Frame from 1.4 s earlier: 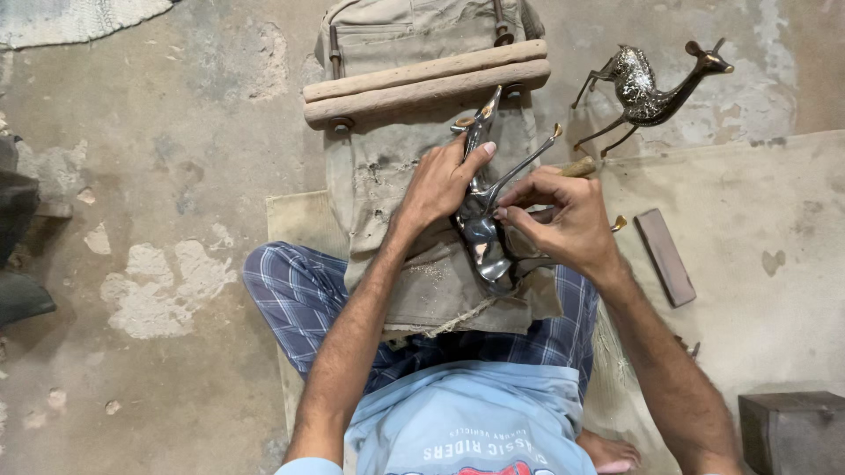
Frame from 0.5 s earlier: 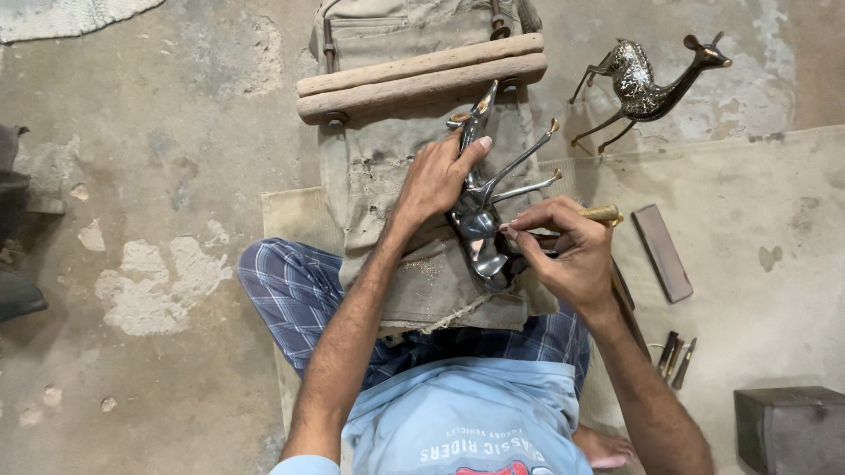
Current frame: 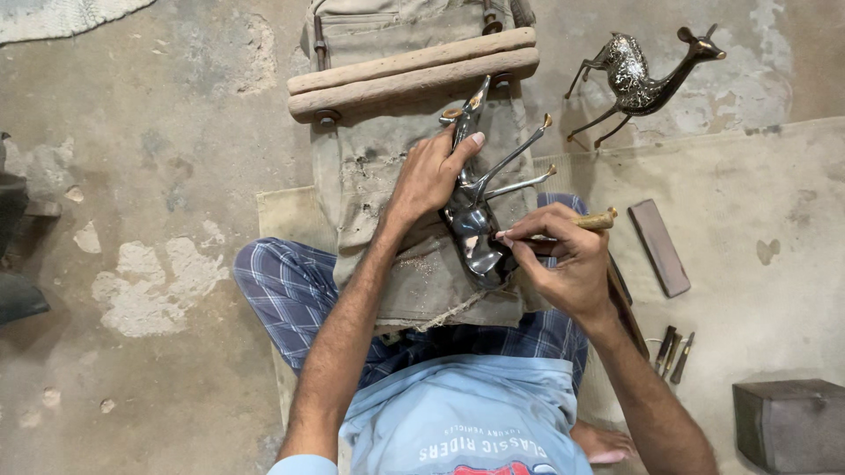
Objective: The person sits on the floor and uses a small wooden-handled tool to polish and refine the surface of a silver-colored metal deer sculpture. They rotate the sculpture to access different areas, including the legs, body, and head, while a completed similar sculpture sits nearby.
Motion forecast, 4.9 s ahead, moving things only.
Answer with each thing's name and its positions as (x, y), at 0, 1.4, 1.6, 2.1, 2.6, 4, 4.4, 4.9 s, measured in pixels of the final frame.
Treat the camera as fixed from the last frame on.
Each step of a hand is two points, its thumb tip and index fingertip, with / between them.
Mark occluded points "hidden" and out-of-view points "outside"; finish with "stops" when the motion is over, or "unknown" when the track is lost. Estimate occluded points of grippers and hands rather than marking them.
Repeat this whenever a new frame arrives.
small wooden-handled polishing tool: (557, 230) (541, 200) (541, 199) (538, 200) (535, 199) (526, 180) (530, 182) (539, 196)
right hand: (511, 240)/(511, 234) (494, 200)/(495, 185) (493, 197)/(496, 185) (490, 197)/(495, 188) (491, 206)/(488, 196) (489, 204)/(485, 195) (489, 209)/(489, 199) (501, 221)/(496, 210)

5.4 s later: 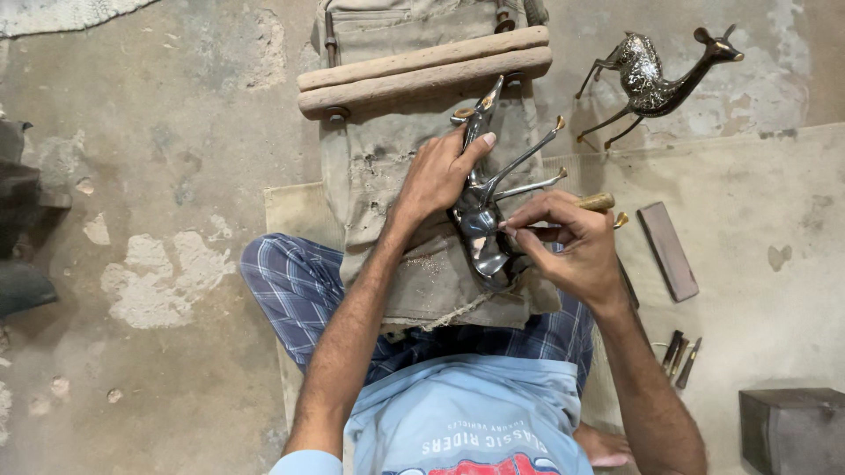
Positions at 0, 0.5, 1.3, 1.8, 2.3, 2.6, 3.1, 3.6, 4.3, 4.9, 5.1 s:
small wooden-handled polishing tool: (558, 214) (560, 229) (556, 234) (544, 216) (526, 148) (521, 148) (520, 147) (512, 142) (628, 173) (550, 230) (548, 228)
left hand: (488, 136)/(475, 147) (488, 134)/(478, 147) (487, 135)/(477, 150) (488, 139)/(475, 150) (488, 138)/(474, 156) (488, 138)/(475, 152) (485, 137)/(475, 150) (483, 137)/(478, 143) (494, 144)/(481, 139) (516, 154)/(509, 143) (516, 152)/(509, 142)
right hand: (515, 228)/(511, 219) (515, 238)/(514, 229) (516, 253)/(510, 243) (519, 251)/(510, 247) (495, 182)/(488, 180) (494, 183)/(487, 178) (497, 184)/(489, 178) (499, 186)/(486, 182) (581, 188)/(582, 180) (511, 247)/(505, 236) (507, 245)/(506, 230)

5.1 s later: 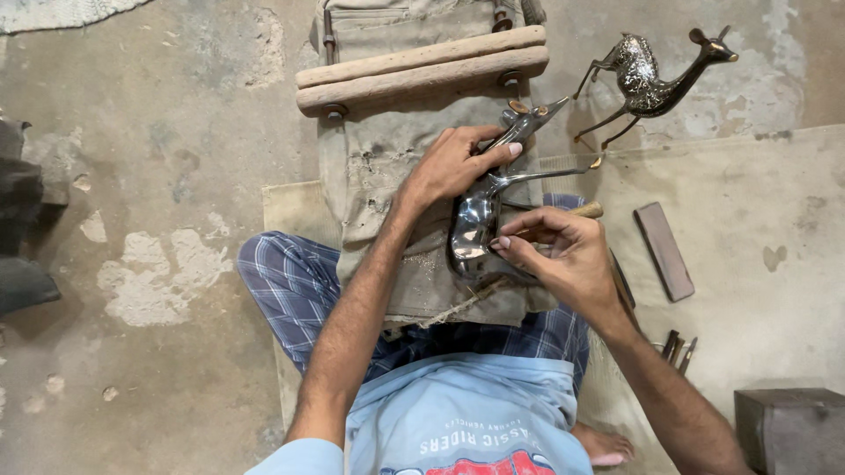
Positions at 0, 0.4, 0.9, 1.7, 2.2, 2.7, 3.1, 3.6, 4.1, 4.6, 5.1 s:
right hand: (507, 243)/(505, 229) (503, 238)/(502, 227) (505, 243)/(504, 233) (504, 256)/(503, 247) (521, 264)/(516, 257) (530, 257)/(522, 251) (504, 245)/(500, 230) (499, 241)/(496, 230) (500, 245)/(501, 234) (503, 249)/(502, 240) (506, 260)/(502, 251)

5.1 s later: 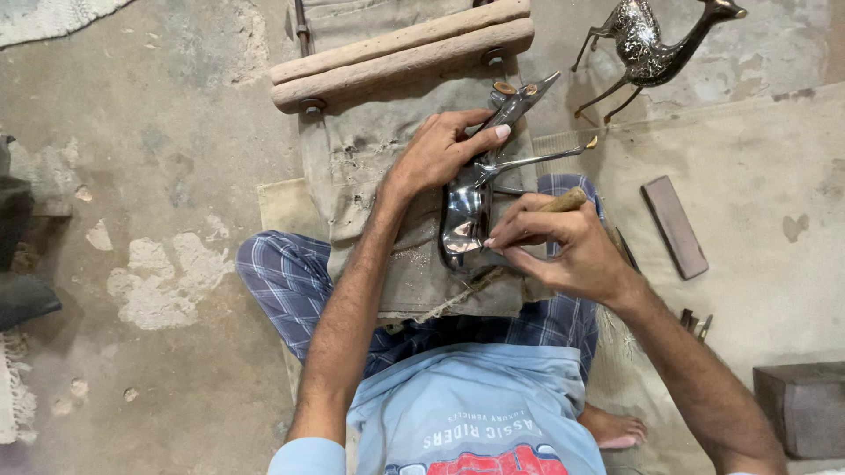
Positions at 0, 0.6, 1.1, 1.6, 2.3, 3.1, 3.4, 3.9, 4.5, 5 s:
smooth silver metal deer sculpture: (467, 201) (455, 207) (446, 261) (452, 254) stops
small wooden-handled polishing tool: (535, 222) (658, 246) (615, 211) (574, 196) (576, 204) (573, 209) (573, 208) (570, 200) (572, 200) (580, 206)
left hand: (503, 134)/(493, 121) (442, 147)/(431, 121) (398, 299)/(396, 310) (495, 285)/(470, 225) stops
right hand: (500, 255)/(496, 246) (599, 258)/(609, 254) (569, 214)/(566, 205) (528, 198)/(530, 188) (527, 199)/(530, 194) (523, 215)/(525, 205) (524, 220)/(521, 211) (526, 228)/(523, 221) (532, 233)/(529, 226) (542, 237)/(533, 229)

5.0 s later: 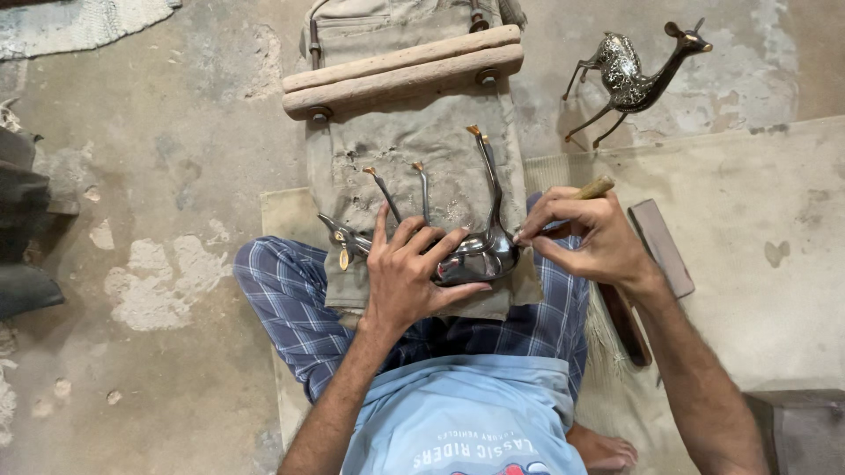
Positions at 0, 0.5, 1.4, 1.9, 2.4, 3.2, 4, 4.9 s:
small wooden-handled polishing tool: (564, 212) (567, 217) (564, 217) (552, 213) (550, 210) (553, 209) (562, 223) (571, 255)
right hand: (530, 242)/(521, 233) (532, 243)/(528, 235) (526, 235)/(521, 224) (511, 231)/(508, 220) (511, 238)/(506, 228) (519, 238)/(513, 229) (524, 248)/(523, 238) (537, 271)/(534, 261)

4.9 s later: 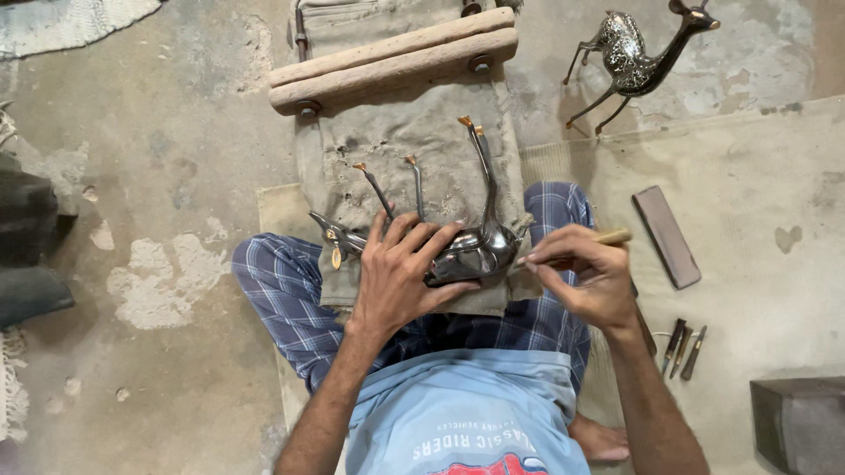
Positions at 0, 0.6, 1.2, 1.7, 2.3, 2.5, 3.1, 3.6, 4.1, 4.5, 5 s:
smooth silver metal deer sculpture: (444, 255) (414, 218) (425, 254) (421, 264) (421, 265) (421, 263) (420, 255) (424, 251) (426, 247) (427, 243) (430, 240)
small wooden-handled polishing tool: (572, 249) (637, 228) (599, 241) (582, 257) (577, 249) (580, 253) (579, 249) (583, 250) (585, 243) (588, 239) (600, 246)
left hand: (470, 288)/(454, 228) (423, 248)/(429, 183) (473, 290)/(451, 230) (467, 297)/(451, 243) (469, 299)/(451, 247) (468, 298)/(450, 243) (469, 289)/(448, 232) (471, 283)/(446, 228) (469, 278)/(445, 220) (473, 274)/(447, 216) (473, 270)/(447, 216)
right hand: (537, 266)/(533, 257) (586, 234)/(593, 223) (549, 242)/(553, 232) (532, 259)/(539, 247) (529, 252)/(533, 241) (534, 261)/(535, 251) (534, 249)/(538, 242) (537, 252)/(542, 250) (537, 246)/(542, 241) (533, 241)/(541, 239) (536, 257)/(545, 257)

